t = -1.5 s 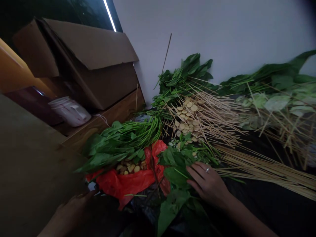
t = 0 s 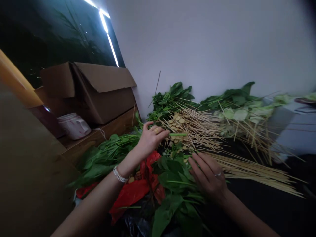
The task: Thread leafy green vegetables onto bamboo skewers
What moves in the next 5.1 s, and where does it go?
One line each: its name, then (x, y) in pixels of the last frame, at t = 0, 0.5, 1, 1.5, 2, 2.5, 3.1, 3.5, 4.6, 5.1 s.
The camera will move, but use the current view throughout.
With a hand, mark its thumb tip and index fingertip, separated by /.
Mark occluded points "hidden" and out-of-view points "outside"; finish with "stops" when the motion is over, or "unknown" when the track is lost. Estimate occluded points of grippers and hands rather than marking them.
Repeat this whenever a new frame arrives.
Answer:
leafy green stalk: (165, 134) (186, 131) (189, 130) (187, 141) (183, 147) (184, 149) (181, 150) (186, 139) (185, 148) (185, 146)
left hand: (165, 133)/(169, 131) (157, 132)/(160, 126) (155, 136)/(160, 133) (169, 147)/(173, 141) (161, 144)/(164, 147) (179, 157)/(179, 150) (182, 160)/(181, 165) (159, 142)/(162, 146) (168, 148)/(170, 142) (167, 148)/(170, 145)
right hand: (192, 169)/(188, 160) (199, 147)/(196, 147) (204, 150)/(198, 148) (196, 157)/(192, 155) (191, 161)/(187, 159) (188, 162)/(185, 159) (183, 165)/(183, 164) (193, 156)/(190, 157) (191, 160)/(187, 163) (193, 158)/(188, 160)

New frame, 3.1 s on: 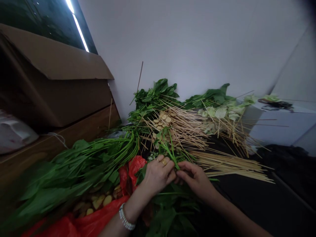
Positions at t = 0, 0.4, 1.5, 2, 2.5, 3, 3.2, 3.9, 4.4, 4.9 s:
leafy green stalk: (171, 154) (176, 141) (175, 151) (175, 149) (178, 148) (175, 163) (175, 162) (174, 146) (172, 149) (172, 159)
left hand: (173, 167)/(172, 173) (144, 147)/(149, 152) (156, 153)/(158, 146) (154, 153)/(157, 150) (143, 147)/(147, 147) (170, 165)/(170, 159) (171, 165)/(171, 160) (136, 144)/(138, 145) (153, 154)/(156, 149) (162, 161)/(168, 154)
right hand: (175, 173)/(174, 172) (185, 160)/(182, 162) (185, 165)/(179, 170) (186, 163)/(180, 166) (185, 162)/(179, 166) (178, 170)/(175, 175) (179, 170)/(176, 175) (184, 164)/(180, 166) (183, 165)/(180, 165) (183, 168)/(177, 164)

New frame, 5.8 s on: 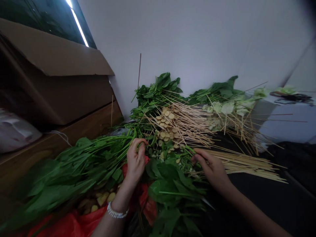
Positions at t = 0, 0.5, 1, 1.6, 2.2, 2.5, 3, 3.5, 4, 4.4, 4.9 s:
leafy green stalk: (188, 151) (202, 150) hidden hidden hidden hidden hidden hidden hidden hidden hidden
leafy green stalk: hidden hidden hidden (115, 143) (132, 122) (151, 124) (151, 131) (154, 131) (153, 137) (155, 139) (156, 138)
left hand: (143, 143)/(148, 145) (163, 159)/(168, 156) (171, 162)/(173, 158) (173, 169)/(174, 162) (170, 167)/(174, 163) (166, 164)/(172, 159) (167, 165)/(173, 160) (164, 160)/(169, 156) (160, 156)/(161, 147) (155, 151)/(157, 146) (149, 150)/(152, 144)
right hand: (195, 156)/(191, 153) (202, 147)/(201, 148) (116, 158)/(113, 163) (119, 139)/(120, 134) (142, 127)/(143, 123) (171, 142)/(173, 137) (175, 144)/(175, 140) (175, 145)/(173, 147) (171, 150)/(169, 153) (172, 149)/(171, 141) (172, 151)/(171, 156)

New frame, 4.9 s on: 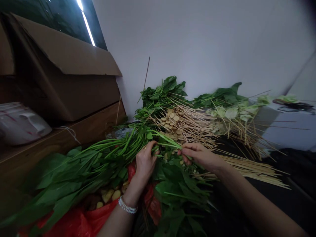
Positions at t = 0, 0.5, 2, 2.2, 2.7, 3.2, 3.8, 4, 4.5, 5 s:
leafy green stalk: (163, 139) (165, 131) (161, 139) (161, 140) (165, 145) (164, 139) (168, 141) (169, 141) (172, 141) (169, 148)
left hand: (155, 150)/(158, 145) (161, 151)/(160, 142) (164, 152)/(165, 146) (165, 152)/(166, 148) (169, 159)/(171, 160) (140, 143)/(145, 145) (154, 145)/(154, 142) (155, 147)/(156, 143) (138, 143)/(143, 144) (163, 151)/(163, 145)
right hand: (180, 151)/(178, 156) (185, 148)/(185, 150) (174, 151)/(171, 156) (173, 153)/(172, 159) (171, 156)/(173, 162) (181, 149)/(180, 151) (185, 146)/(185, 148) (186, 143)/(186, 146) (186, 145)/(186, 148) (179, 151)/(179, 154)

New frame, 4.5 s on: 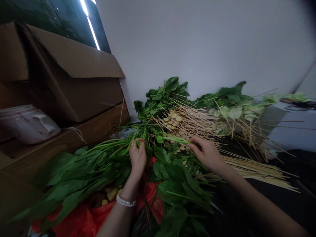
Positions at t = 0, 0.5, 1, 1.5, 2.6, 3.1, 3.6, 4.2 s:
leafy green stalk: (174, 140) (171, 147) (171, 147) (170, 148) (170, 148) (170, 153) (174, 155) (170, 155)
left hand: (141, 141)/(145, 143) (165, 149)/(165, 144) (167, 151)/(166, 147) (165, 153)/(166, 152) (158, 149)/(161, 146) (151, 143)/(155, 141) (173, 162)/(176, 154) (170, 157)/(173, 156)
right hand: (188, 144)/(188, 147) (181, 150)/(181, 153) (180, 151)/(177, 154) (177, 153)/(175, 154) (188, 147)/(182, 147) (184, 152)/(180, 152) (182, 156)/(179, 157) (179, 154)/(174, 154)

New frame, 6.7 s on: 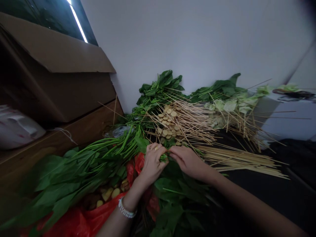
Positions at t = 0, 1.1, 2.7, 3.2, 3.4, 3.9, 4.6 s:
broad-leaved green stalk: hidden hidden hidden (103, 151) (106, 150) (51, 117) (118, 159)
left hand: (165, 155)/(167, 159) (208, 219)/(204, 170) outside (123, 147)/(123, 148) (125, 151)/(123, 150) (50, 97)/(56, 95) (155, 155)/(163, 142)
right hand: (171, 155)/(171, 160) (185, 134)/(184, 139) (174, 155)/(168, 143) (174, 157)/(168, 144) (175, 157)/(168, 145) (177, 154)/(169, 143) (180, 153)/(171, 141)

